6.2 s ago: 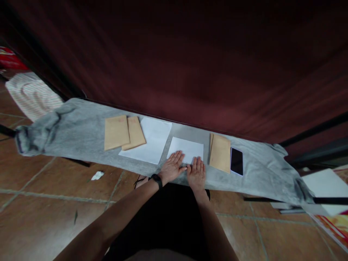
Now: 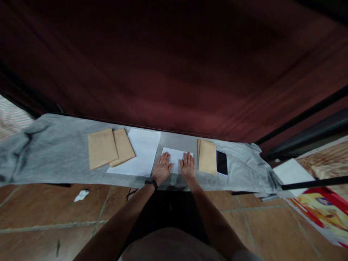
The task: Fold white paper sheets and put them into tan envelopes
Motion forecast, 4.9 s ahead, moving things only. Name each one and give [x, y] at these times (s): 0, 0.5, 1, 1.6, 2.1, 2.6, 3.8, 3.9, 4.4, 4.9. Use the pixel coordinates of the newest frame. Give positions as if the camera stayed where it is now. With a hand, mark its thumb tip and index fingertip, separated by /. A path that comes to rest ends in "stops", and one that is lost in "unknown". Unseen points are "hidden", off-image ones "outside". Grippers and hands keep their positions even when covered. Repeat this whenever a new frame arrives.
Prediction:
left hand: [172, 165]/[170, 155] [169, 178]/[171, 168] [169, 182]/[167, 171] [175, 159]/[174, 151] [178, 159]/[177, 151] unknown
right hand: [181, 161]/[185, 154] [179, 166]/[182, 157] [183, 181]/[187, 171] [182, 181]/[188, 171] [182, 181]/[187, 171] [182, 181]/[188, 171] [190, 162]/[184, 159] [192, 161]/[184, 160] [192, 166]/[187, 162] unknown

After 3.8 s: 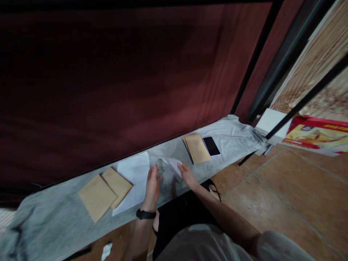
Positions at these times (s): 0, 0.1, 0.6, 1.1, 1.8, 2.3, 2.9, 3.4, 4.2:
folded white paper sheet: [172, 165] [172, 165] [174, 165] [174, 173] [176, 169] [176, 173] stops
left hand: [155, 168]/[157, 167] [158, 172]/[157, 171] [167, 178]/[167, 174] [161, 167]/[159, 160] [167, 189]/[176, 177] [174, 194]/[179, 183] [173, 193]/[178, 183] [168, 192]/[174, 180] [177, 171]/[175, 163]

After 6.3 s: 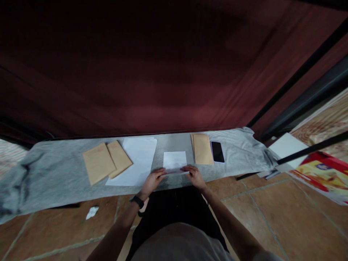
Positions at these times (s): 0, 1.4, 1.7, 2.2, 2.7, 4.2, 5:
left hand: [164, 175]/[167, 174] [165, 160]/[164, 162] [165, 160]/[164, 162] [165, 159]/[164, 161] [164, 159]/[163, 160] [174, 165]/[167, 156] [179, 167]/[179, 159]
right hand: [186, 173]/[182, 171] [185, 161]/[186, 158] [183, 160]/[182, 154] [173, 162]/[175, 155] [173, 162]/[175, 154] [181, 166]/[183, 158] [181, 167]/[181, 158]

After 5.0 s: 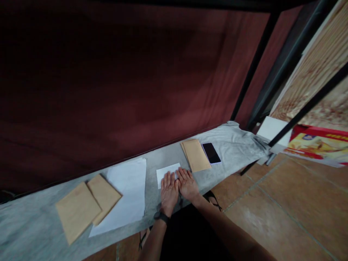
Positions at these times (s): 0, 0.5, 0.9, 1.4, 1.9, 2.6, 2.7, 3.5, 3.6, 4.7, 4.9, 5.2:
folded white paper sheet: [169, 175] [169, 175] [168, 174] [161, 174] [166, 176] [167, 178] stops
left hand: [176, 183]/[174, 174] [173, 189]/[166, 178] [173, 187]/[166, 178] [158, 179]/[160, 173] [156, 184]/[148, 180] [167, 184]/[163, 174] [173, 181]/[170, 172] [170, 185]/[166, 174] [170, 185]/[166, 175] [174, 180]/[172, 172] [170, 181]/[166, 173] [169, 183]/[163, 174]
right hand: [178, 182]/[176, 172] [181, 177]/[181, 169] [178, 173]/[176, 167] [176, 175]/[174, 173] [178, 173]/[176, 170] [175, 181]/[173, 172] [176, 181]/[173, 172] [169, 181]/[167, 173] [170, 181]/[168, 173] [177, 180]/[174, 170] [176, 179]/[175, 169] [175, 182]/[174, 173]

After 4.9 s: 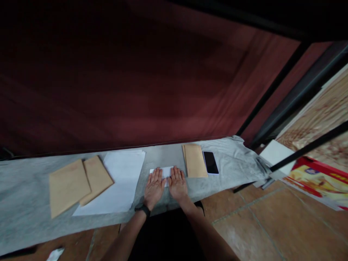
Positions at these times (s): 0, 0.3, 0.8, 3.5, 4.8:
left hand: [164, 181]/[162, 171] [163, 182]/[159, 172] [166, 183]/[160, 171] [169, 189]/[171, 178] [161, 184]/[160, 174]
right hand: [170, 180]/[172, 170] [169, 183]/[170, 174] [173, 189]/[171, 182] [183, 187]/[177, 176] [165, 180]/[166, 171]

